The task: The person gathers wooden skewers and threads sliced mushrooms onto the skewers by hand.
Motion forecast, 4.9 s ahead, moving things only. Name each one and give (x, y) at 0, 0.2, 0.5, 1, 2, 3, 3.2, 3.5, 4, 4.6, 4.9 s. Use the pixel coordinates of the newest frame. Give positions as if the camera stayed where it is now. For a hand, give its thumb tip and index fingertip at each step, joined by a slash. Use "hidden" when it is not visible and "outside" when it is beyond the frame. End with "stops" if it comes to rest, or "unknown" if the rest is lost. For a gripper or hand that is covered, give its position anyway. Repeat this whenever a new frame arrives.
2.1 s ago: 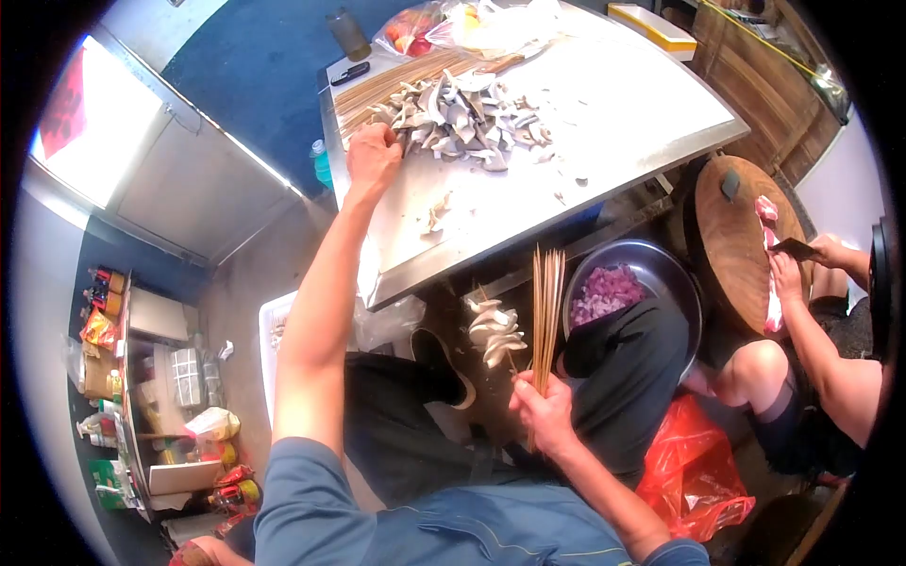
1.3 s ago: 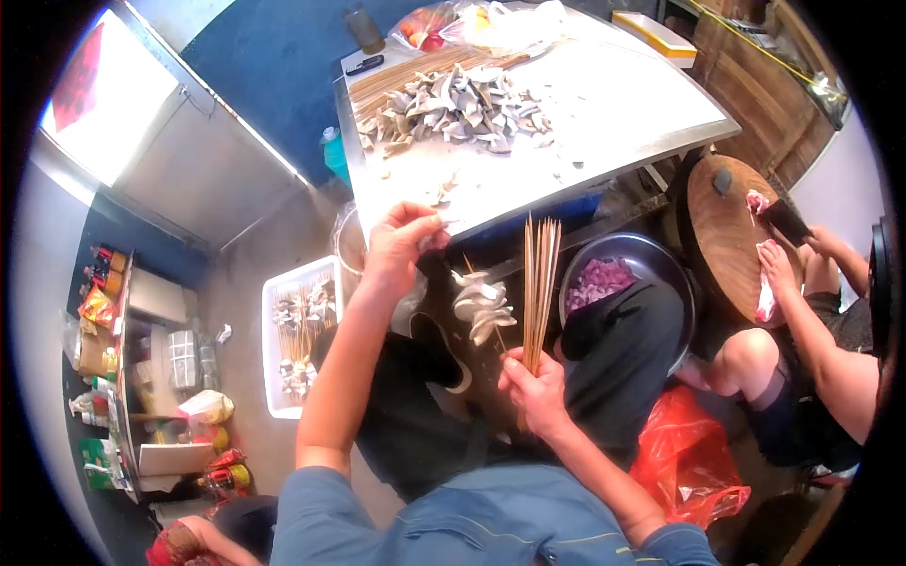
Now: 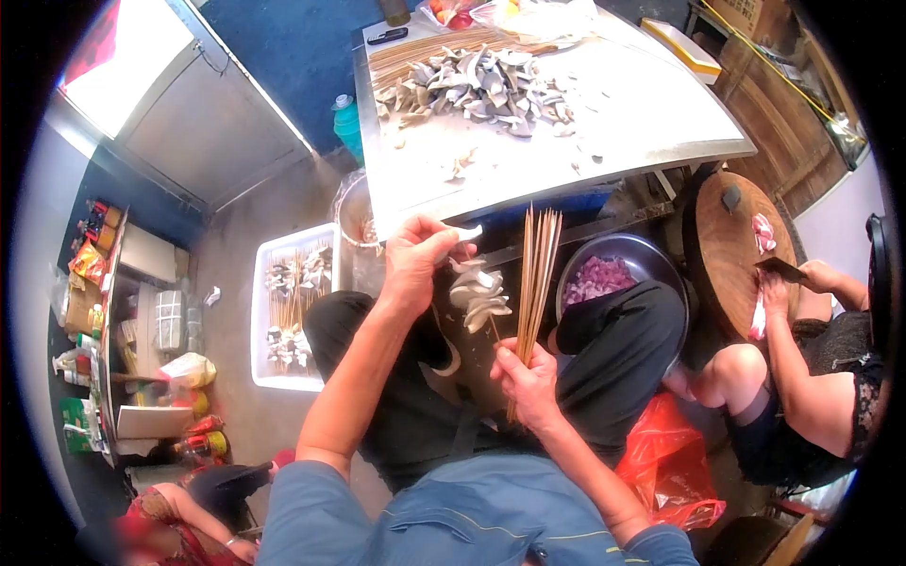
bundle of wooden skewers: hidden (533, 297) (532, 300) (529, 301) (517, 288) (507, 318) (501, 324) (495, 326) (492, 321) (498, 328) (498, 328)
skewer loaded with mushroom slices: hidden (481, 299) (481, 302) (492, 334) (466, 282) (403, 268) (401, 266) (422, 272) (428, 267) (417, 269) (417, 268)
mushroom slice: (467, 233) (470, 237) (473, 248) (493, 291) (454, 245) hidden hidden hidden hidden hidden hidden
left hand: (454, 233)/(448, 233) (456, 236)/(449, 237) (462, 248)/(453, 248) (485, 299)/(478, 296) (455, 264)/(463, 251) (388, 250)/(388, 231) (389, 249)/(388, 231) (416, 258)/(415, 241) (427, 266)/(421, 241) (408, 256)/(405, 236) (407, 255)/(402, 234)

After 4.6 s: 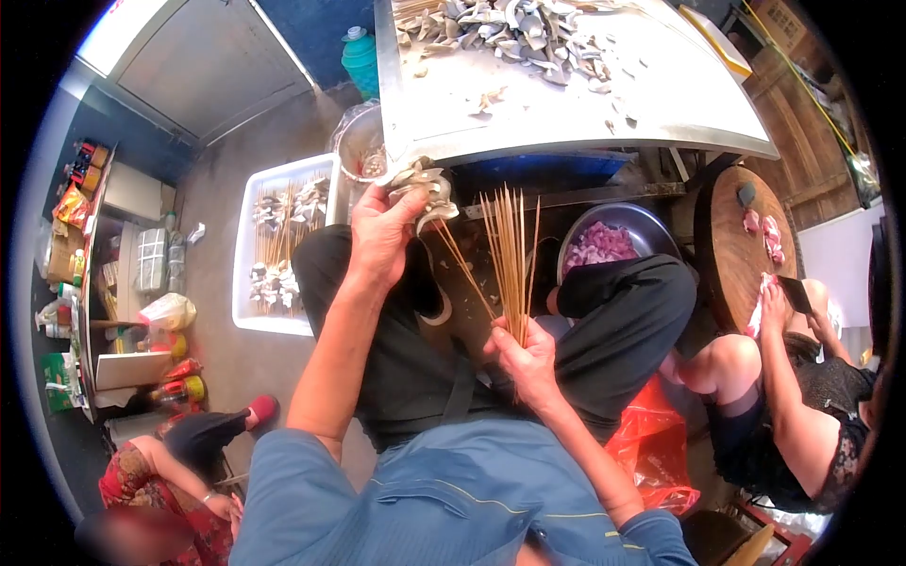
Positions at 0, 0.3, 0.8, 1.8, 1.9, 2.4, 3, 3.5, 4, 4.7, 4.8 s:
skewer loaded with mushroom slices: (430, 205) (430, 205) (435, 205) (454, 230) (455, 233) (467, 252) (475, 259) (471, 243) (452, 233) (463, 251) (465, 255)
single wooden skewer: (469, 272) (468, 272) (471, 272) (479, 282) (480, 283) (484, 294) (488, 300) (489, 289) (480, 286) (480, 295) (481, 298)
left hand: (424, 189)/(421, 167) (423, 188)/(418, 165) (429, 194)/(424, 170) (426, 194)/(431, 189) (431, 198)/(433, 194) (446, 218)/(446, 217) (461, 233)/(460, 221) (477, 246)/(460, 201) (457, 235)/(441, 196) (444, 220)/(451, 217) (447, 224)/(454, 222)

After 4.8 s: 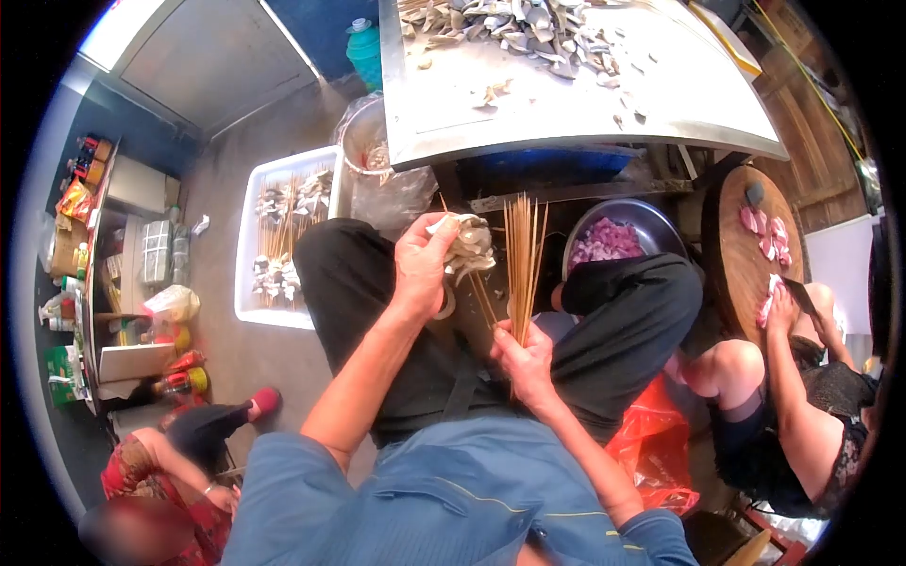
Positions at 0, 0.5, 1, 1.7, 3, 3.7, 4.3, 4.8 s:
bundle of wooden skewers: (522, 283) (529, 281) (532, 267) (458, 289) (480, 280) (481, 274) (497, 276) (499, 271)
skewer loaded with mushroom slices: (469, 250) (484, 269) (480, 252) (264, 192) hidden hidden hidden hidden
single wooden skewer: hidden hidden hidden hidden (444, 283) (448, 280) (456, 278) (462, 276)
long gray mushroom slice: hidden hidden hidden hidden hidden (447, 16) (477, 55) (473, 60)
left hand: (450, 219)/(457, 217) (473, 241)/(479, 238) (465, 231)/(469, 218) (260, 172)/(260, 166) (406, 37)/(403, 38) (448, 10)/(444, 12) (476, 45)/(475, 47) (483, 14)/(493, 3)
right hand: (499, 330)/(497, 329) (500, 329)/(498, 324) (505, 316)/(501, 314) (472, 331)/(463, 337) (480, 330)/(480, 329) (483, 324)/(480, 329) (495, 332)/(490, 332) (499, 328)/(496, 327)

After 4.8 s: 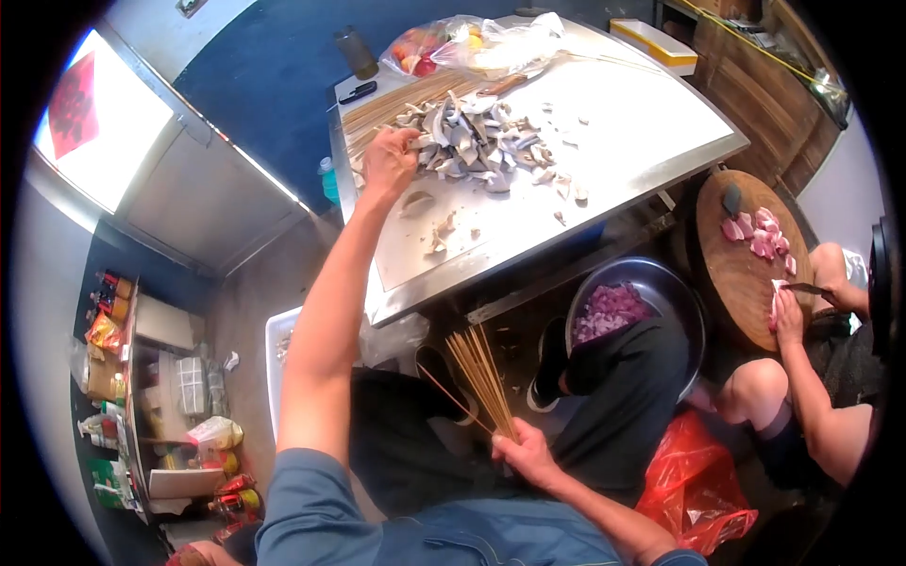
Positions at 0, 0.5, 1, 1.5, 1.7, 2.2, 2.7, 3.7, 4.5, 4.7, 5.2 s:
bundle of wooden skewers: (488, 388) (488, 391) (507, 366) (509, 365) (510, 366) (523, 359) (532, 354) (519, 361) (523, 363) stops
single wooden skewer: (456, 400) (454, 403) (465, 370) (467, 367) (467, 367) (476, 361) (486, 349) (472, 362) (479, 367) (484, 359) (479, 357)
long gray mushroom slice: (416, 201) (416, 201) (416, 201) (416, 201) (416, 201) (416, 201) (416, 201) (438, 304) (464, 327) (481, 352) (476, 348)
small gray mushroom slice: hidden (400, 164) (418, 251) (432, 308) (434, 309) (456, 333) (475, 336) (460, 343) (464, 349) (480, 360) (475, 362)
left hand: (411, 151)/(417, 136) (395, 157)/(395, 151) (404, 256)/(404, 248) (422, 312)/(419, 303) (422, 316)/(419, 307) (450, 340)/(452, 329) (414, 209)/(406, 192) (439, 310)/(427, 301) (446, 326)/(448, 326) (464, 346)/(468, 342) (398, 183)/(397, 172)
right hand: (497, 437)/(496, 436) (497, 440)/(495, 440) (503, 423)/(503, 424) (498, 418)/(500, 416) (500, 419)/(499, 419) (505, 414)/(506, 414) (513, 406)/(516, 404) (502, 415)/(502, 415) (504, 415)/(506, 412) stops

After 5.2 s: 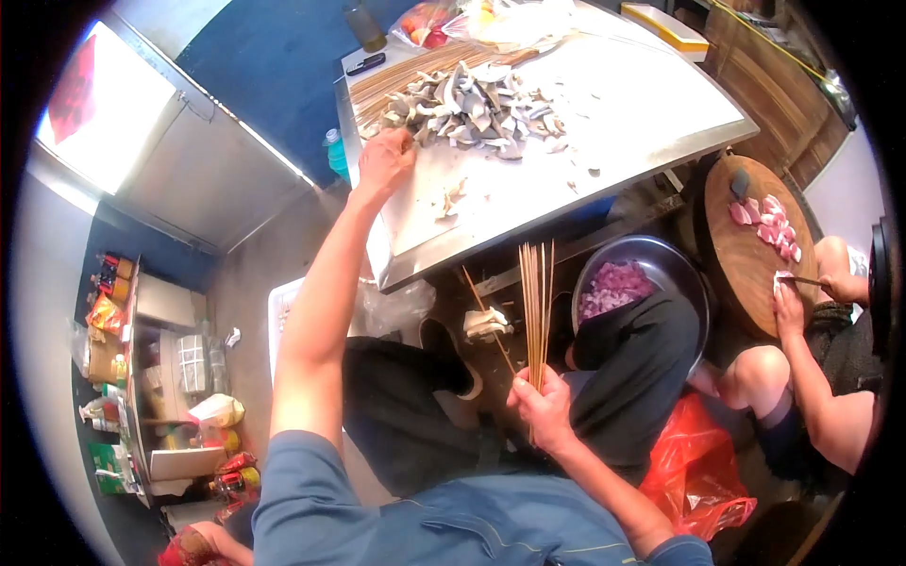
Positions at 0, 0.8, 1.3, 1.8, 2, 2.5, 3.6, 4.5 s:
bundle of wooden skewers: (538, 327) (533, 327) (531, 330) (532, 328) (532, 327) (538, 322) (539, 321) (521, 332)
single wooden skewer: (490, 324) (484, 324) (482, 331) (485, 332) (483, 331) (490, 318) (488, 312) (471, 333)
mushroom slice: (411, 136) (424, 229) (454, 271) (456, 274) (453, 274) (481, 302) (481, 296) hidden
mushroom slice: hidden hidden hidden hidden hidden hidden (414, 207) (439, 272)
left hand: (409, 149)/(408, 139) (413, 219)/(416, 210) (431, 262)/(435, 259) (433, 269)/(432, 269) (432, 268)/(431, 271) (445, 259)/(446, 258) (420, 204)/(416, 195) (419, 270)/(420, 267)

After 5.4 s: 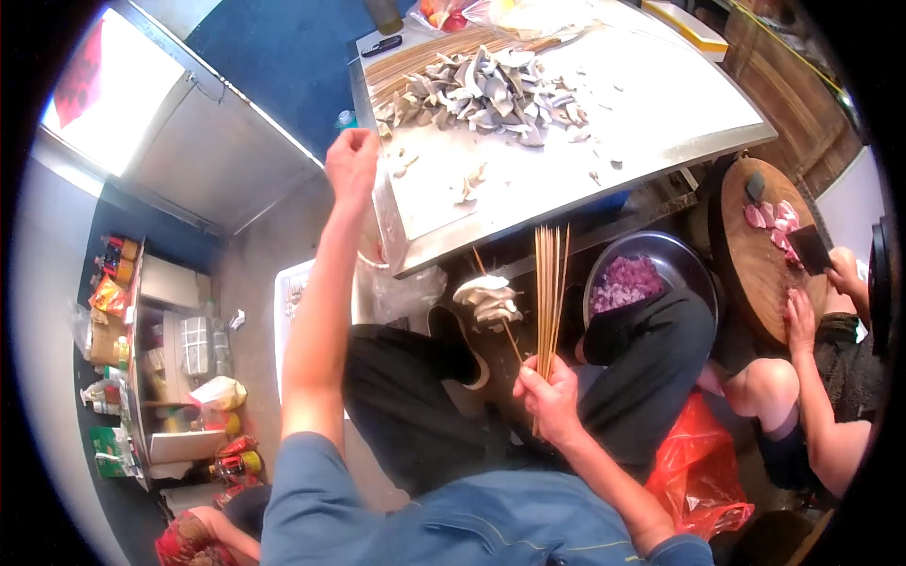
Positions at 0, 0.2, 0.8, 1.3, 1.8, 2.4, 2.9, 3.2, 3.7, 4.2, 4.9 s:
single wooden skewer: (495, 304) (501, 304) (501, 303) (482, 318) (482, 320) (489, 308) (501, 302) (493, 305) (489, 309) (488, 312) (485, 318)
mushroom slice: hidden hidden (404, 151) (452, 255) (457, 258) (478, 285) hidden hidden hidden hidden hidden
mushroom slice: hidden hidden hidden hidden hidden hidden (407, 104) (414, 123) (431, 222) (462, 265) (457, 268)
left hand: (375, 136)/(372, 138) (384, 125)/(373, 127) (405, 144)/(404, 135) (435, 253)/(437, 248) (442, 260)/(441, 262) (390, 136)/(391, 136) (405, 115)/(399, 119) (411, 133)/(404, 121) (431, 228)/(427, 192) (444, 265)/(449, 260) (444, 259)/(451, 257)

